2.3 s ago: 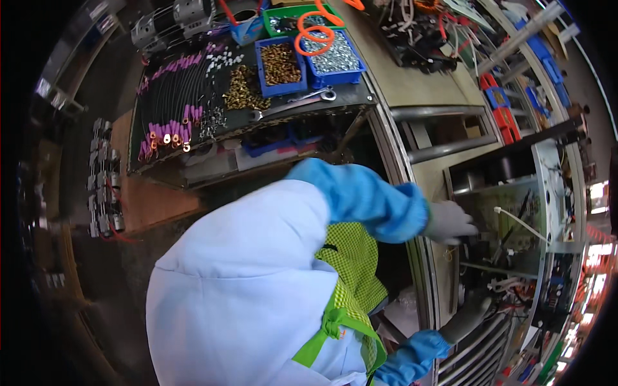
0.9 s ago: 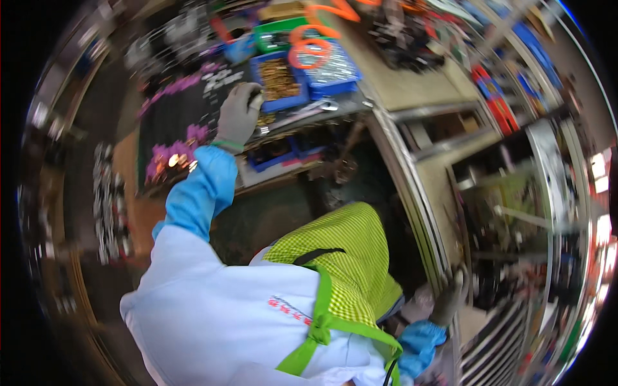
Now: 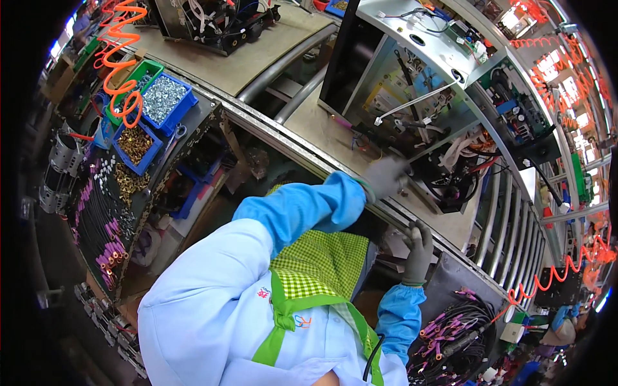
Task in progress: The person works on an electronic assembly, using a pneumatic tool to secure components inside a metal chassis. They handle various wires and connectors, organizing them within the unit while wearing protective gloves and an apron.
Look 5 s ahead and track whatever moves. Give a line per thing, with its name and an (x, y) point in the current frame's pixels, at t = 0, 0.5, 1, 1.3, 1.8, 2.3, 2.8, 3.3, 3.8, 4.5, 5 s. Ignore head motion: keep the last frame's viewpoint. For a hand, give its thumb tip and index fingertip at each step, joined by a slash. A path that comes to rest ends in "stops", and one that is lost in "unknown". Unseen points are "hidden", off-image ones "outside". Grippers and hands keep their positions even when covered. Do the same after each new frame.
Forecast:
left hand: (404, 177)/(406, 167) (386, 121)/(392, 124) (379, 110)/(369, 105) (381, 136)/(385, 129) (393, 137)/(398, 130) (402, 130)/(397, 129) (396, 132)/(397, 127) (390, 139)/(394, 133) (409, 124)/(407, 126) (399, 133)/(397, 127) (397, 132)/(398, 130)
right hand: (417, 231)/(416, 223) (406, 198)/(411, 190) (408, 187)/(413, 181) (411, 158)/(414, 150) (407, 134)/(412, 130) (405, 136)/(411, 136) (404, 137)/(409, 139) (409, 138)/(413, 136) (409, 135)/(413, 135) (402, 192)/(410, 187) (400, 142)/(406, 134)

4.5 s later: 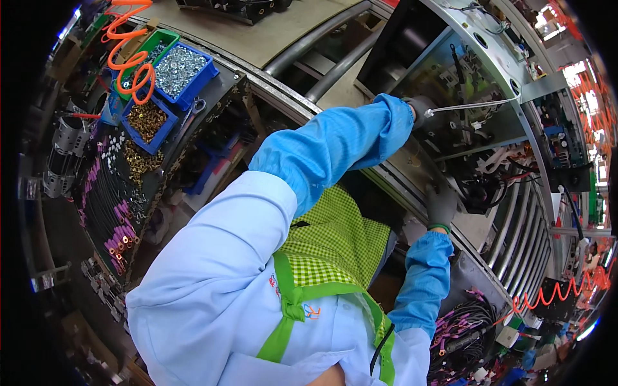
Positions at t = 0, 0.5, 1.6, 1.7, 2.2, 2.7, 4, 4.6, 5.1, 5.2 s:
gray pneumatic screwdriver: (467, 340) (467, 340) (467, 340) (467, 340) (467, 340) (467, 340) (467, 251) (409, 201) (402, 195) (403, 196)
orange coiled air hose: (558, 291) (558, 291) (558, 291) (558, 291) (558, 291) (558, 291) (534, 325) (511, 275) (505, 273) (505, 277)
right hand: (429, 186)/(437, 181) (437, 137)/(443, 129) (430, 140)/(437, 134) (429, 139)/(437, 133) (429, 144)/(436, 136) (479, 292)/(486, 286) (457, 270)/(454, 264) (414, 203)/(399, 202) (414, 196)/(392, 193) (412, 195)/(392, 195)

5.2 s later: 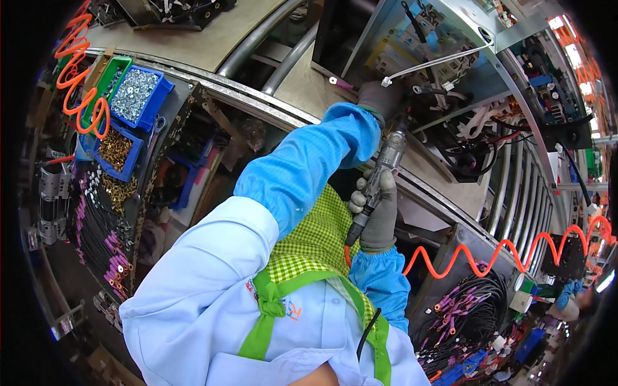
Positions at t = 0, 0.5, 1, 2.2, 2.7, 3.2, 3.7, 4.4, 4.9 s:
gray pneumatic screwdriver: (380, 178) (382, 172) (379, 174) (373, 177) (364, 170) (370, 174) (368, 171) (367, 170) (370, 179)
left hand: (406, 103)/(397, 95) (402, 107)/(396, 97) (403, 107)/(397, 100) (394, 102)/(390, 98) (400, 104)/(393, 93) (400, 103)/(396, 93) (402, 98)/(396, 99) (400, 102)/(397, 100) (393, 99)/(386, 93)
right hand: (391, 175)/(370, 177) (402, 174)/(372, 169) (406, 167)/(372, 161) (394, 171)/(365, 171) (391, 160)/(361, 159) (392, 163)/(363, 161) (389, 160)/(364, 160) (387, 161)/(363, 161) (385, 173)/(359, 172)

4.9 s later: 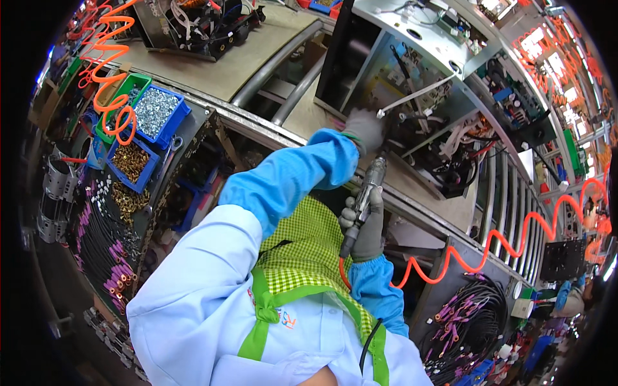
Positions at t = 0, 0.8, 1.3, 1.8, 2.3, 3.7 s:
gray pneumatic screwdriver: (367, 196) (383, 198) (374, 193) (405, 229) (489, 325) (467, 374)
orange coiled air hose: (500, 245) (510, 241) (505, 240) (544, 279) (571, 332) hidden
left hand: (383, 130)/(378, 125) (404, 154)/(396, 146) (400, 146)/(394, 145) (384, 164)/(392, 198) (444, 332)/(468, 310) (447, 294)/(455, 289)
right hand: (380, 192)/(357, 192) (398, 190)/(377, 188) (392, 179)/(366, 178) (396, 250)/(412, 235) (463, 344)/(502, 313) (449, 364)/(462, 358)

